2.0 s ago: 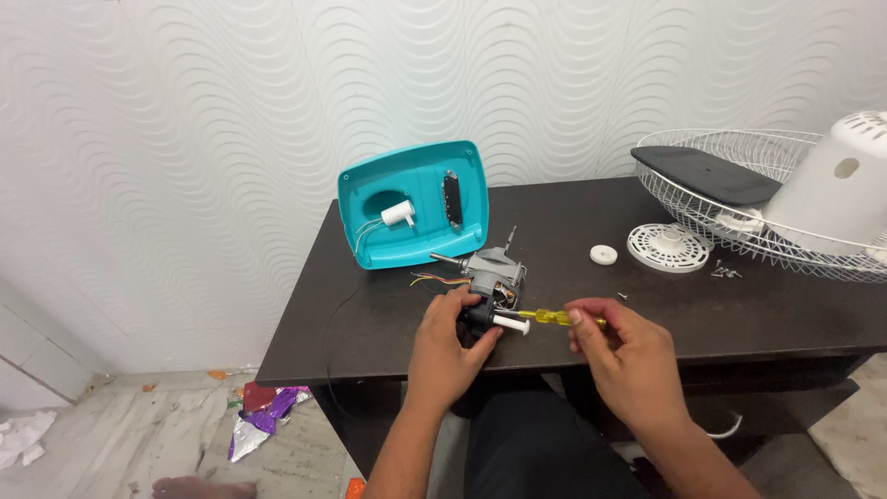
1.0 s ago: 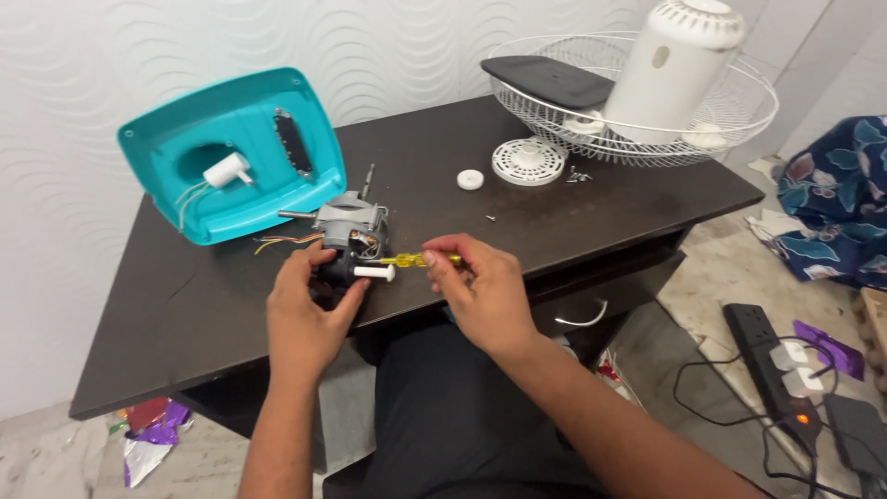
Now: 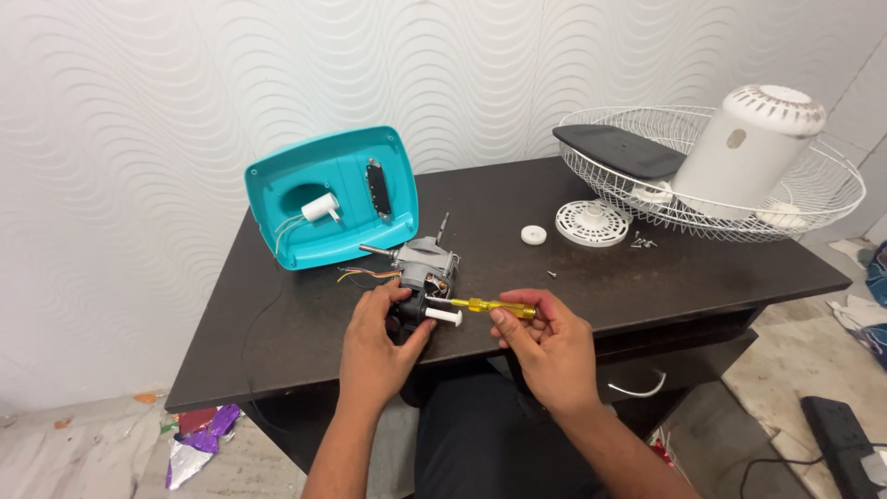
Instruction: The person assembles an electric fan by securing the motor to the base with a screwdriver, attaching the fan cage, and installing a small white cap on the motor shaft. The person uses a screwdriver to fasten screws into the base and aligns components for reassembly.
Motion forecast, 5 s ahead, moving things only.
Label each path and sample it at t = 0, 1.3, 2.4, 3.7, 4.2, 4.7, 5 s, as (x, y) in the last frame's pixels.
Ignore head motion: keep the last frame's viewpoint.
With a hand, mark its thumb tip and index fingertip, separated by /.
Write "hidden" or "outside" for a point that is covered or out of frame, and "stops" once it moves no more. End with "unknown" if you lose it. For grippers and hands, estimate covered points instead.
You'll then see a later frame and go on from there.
yellow screwdriver: (482, 306) (482, 313) (477, 320) (485, 327) (489, 320) (493, 301) (496, 305)
left hand: (430, 322)/(403, 290) (430, 322)/(402, 290) (425, 334)/(391, 286) (435, 340)/(400, 292) (421, 352)/(396, 289) (409, 338)/(403, 287) (421, 334)/(400, 288)
right hand: (499, 314)/(500, 298) (488, 322)/(497, 301) (483, 327)/(496, 305) (489, 329)/(487, 330) (500, 311)/(491, 325) (509, 304)/(499, 299) (512, 305)/(499, 296)

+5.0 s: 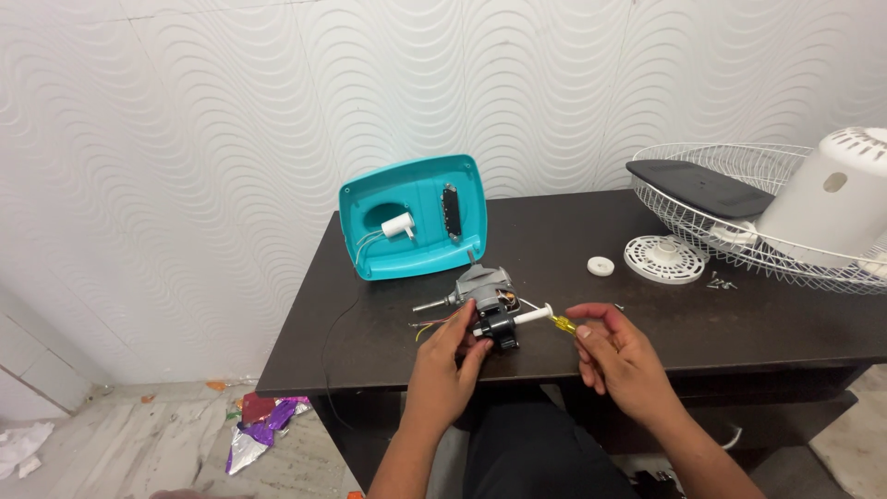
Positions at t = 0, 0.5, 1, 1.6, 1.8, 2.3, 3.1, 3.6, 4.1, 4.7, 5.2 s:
grey fan motor with black gearbox: (486, 301) (485, 298) (486, 295) (486, 297) (486, 297) (485, 297) (490, 304) (490, 298) (503, 311) stops
yellow screwdriver: (565, 326) (568, 353) (561, 355) (558, 356) (556, 355) (558, 346) (596, 300) (624, 323) stops
left hand: (488, 346)/(473, 299) (498, 345)/(472, 294) (493, 344)/(484, 303) (494, 342)/(484, 302) (499, 350)/(483, 304) (487, 351)/(471, 308) (489, 363)/(472, 304) (473, 351)/(476, 305) (499, 361)/(474, 320) (497, 362)/(481, 326) (498, 363)/(481, 329)
right hand: (583, 327)/(568, 317) (579, 343)/(571, 355) (571, 342)/(565, 357) (569, 344)/(562, 359) (565, 349)/(560, 361) (564, 345)/(558, 346) (587, 320)/(597, 306) (509, 340)/(510, 326) (521, 363)/(526, 357) (512, 351)/(500, 328) (511, 347)/(512, 328)

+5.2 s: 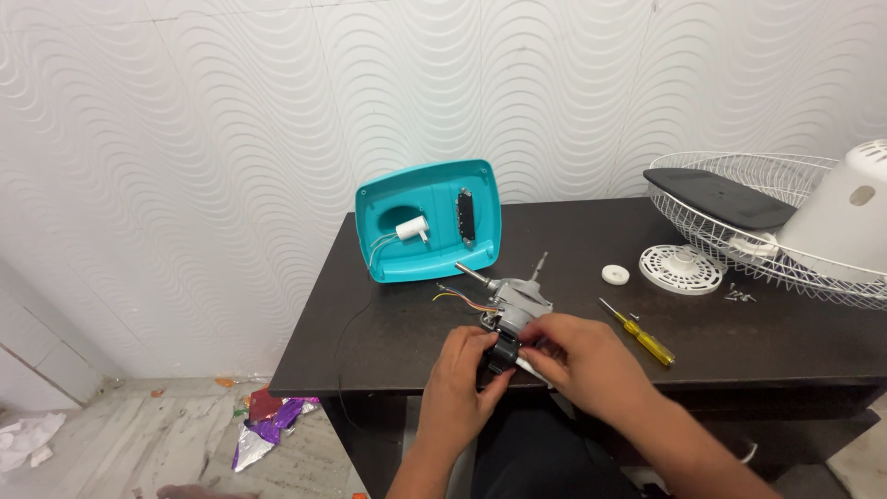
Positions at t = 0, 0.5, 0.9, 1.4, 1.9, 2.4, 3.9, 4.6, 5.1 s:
yellow screwdriver: (640, 334) (640, 334) (640, 334) (640, 334) (640, 334) (609, 332) (544, 317) (542, 313) (706, 294)
left hand: (511, 371)/(495, 336) (509, 375)/(509, 339) (512, 374)/(513, 337) (510, 375)/(510, 338) (511, 374)/(511, 334) (514, 373)/(517, 333) (512, 376)/(513, 339) (511, 376)/(512, 338) (504, 346)/(486, 314)
right hand: (525, 355)/(526, 336) (537, 349)/(530, 341) (536, 348)/(536, 332) (536, 350)/(539, 336) (588, 334)/(594, 327) (617, 335)/(615, 324) (536, 347)/(530, 349) (538, 349)/(535, 353) (680, 319)/(692, 323)

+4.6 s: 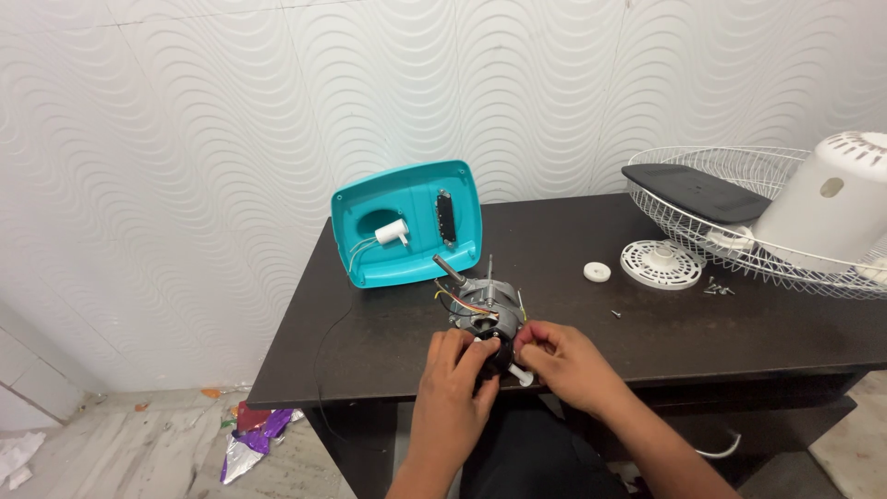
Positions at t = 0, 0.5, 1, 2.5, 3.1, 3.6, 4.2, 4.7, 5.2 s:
grey fan motor with black gearbox: (489, 316) (480, 311) (528, 265) (559, 248) (543, 251) (542, 259) (555, 258) (547, 254) (539, 248)
yellow screwdriver: (524, 316) (688, 291) (681, 302) (683, 315) (671, 314) stops
teal fan base: (407, 225) (407, 225) (407, 225) (407, 225) (443, 224) (411, 237) (370, 261) (371, 276) (366, 274)
left hand: (494, 381)/(494, 343) (486, 350)/(467, 319) (519, 298)/(502, 265) (537, 414)/(571, 357) (434, 281)/(372, 270) (353, 257)/(356, 266) (300, 280)/(305, 285) (300, 277)/(323, 298) (311, 302)/(299, 302)
right hand: (522, 352)/(518, 356) (661, 317)/(672, 321) (696, 314)/(702, 307) (613, 341)/(610, 330) (550, 290)/(557, 266) (571, 277)/(575, 267) (590, 274)/(593, 268) (580, 274)/(580, 258) (583, 271)/(584, 251)

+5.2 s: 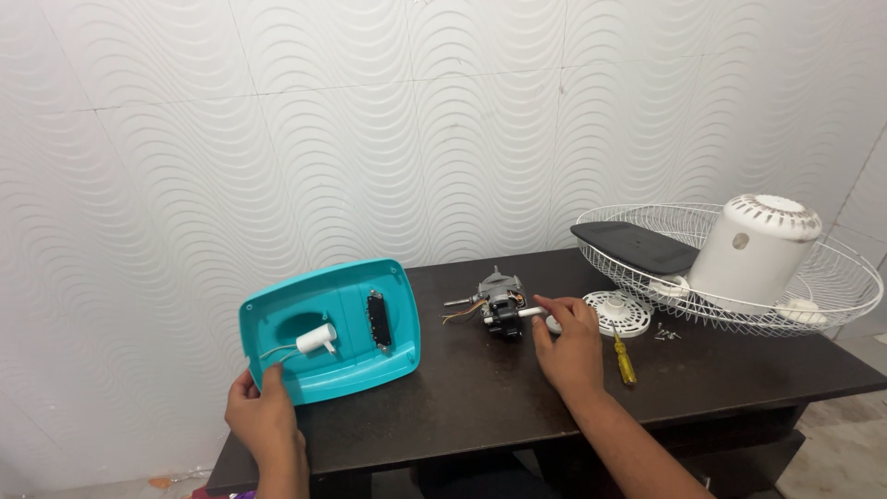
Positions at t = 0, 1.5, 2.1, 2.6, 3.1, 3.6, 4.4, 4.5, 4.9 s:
teal fan base: (330, 331) (328, 316) (332, 319) (340, 320) (324, 382) (284, 364) (332, 278) stops
black base cover plate: (635, 247) (626, 249) (623, 239) (564, 175) (315, 332) (341, 325) (354, 340) stops
left hand: (273, 363)/(260, 364) (262, 349)/(272, 354) (264, 353)/(269, 357) (270, 366)/(255, 347) (264, 365)/(280, 357) (248, 358)/(261, 347) (300, 352)/(279, 349) (307, 352)/(284, 349) (317, 355)/(286, 345)
right hand: (536, 319)/(537, 300) (591, 255)/(613, 240) (587, 234)/(608, 227) (588, 171)/(585, 163) (420, 336)/(387, 323) (435, 343)/(392, 314) (428, 342)/(442, 308) stops

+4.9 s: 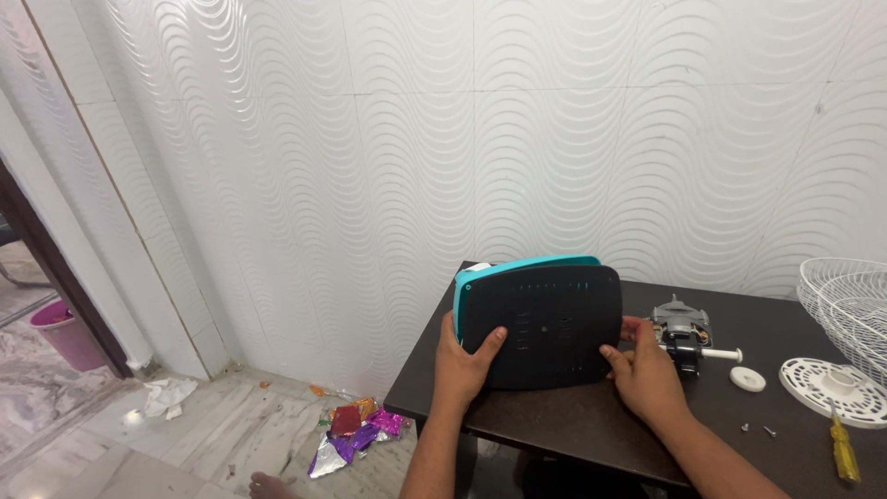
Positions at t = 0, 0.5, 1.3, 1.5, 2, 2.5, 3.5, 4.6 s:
teal fan base: (529, 265) (534, 265) (522, 261) (522, 258) (529, 260) (548, 279) (507, 263) (518, 260)
black base cover plate: (542, 328) (547, 329) (542, 324) (542, 324) (545, 328) (552, 346) (552, 318) (554, 319)
left hand: (506, 327)/(475, 310) (509, 325)/(480, 311) (500, 324)/(485, 311) (497, 324)/(485, 313) (500, 326)/(489, 320) (504, 335)/(498, 322) (508, 337)/(500, 336) (490, 332)/(493, 327)
right hand: (606, 348)/(623, 328) (613, 346)/(628, 326) (611, 339)/(621, 311) (622, 336)/(616, 319) (626, 332)/(618, 320) (647, 335)/(621, 348) (647, 327)/(608, 357) (643, 323)/(618, 338)

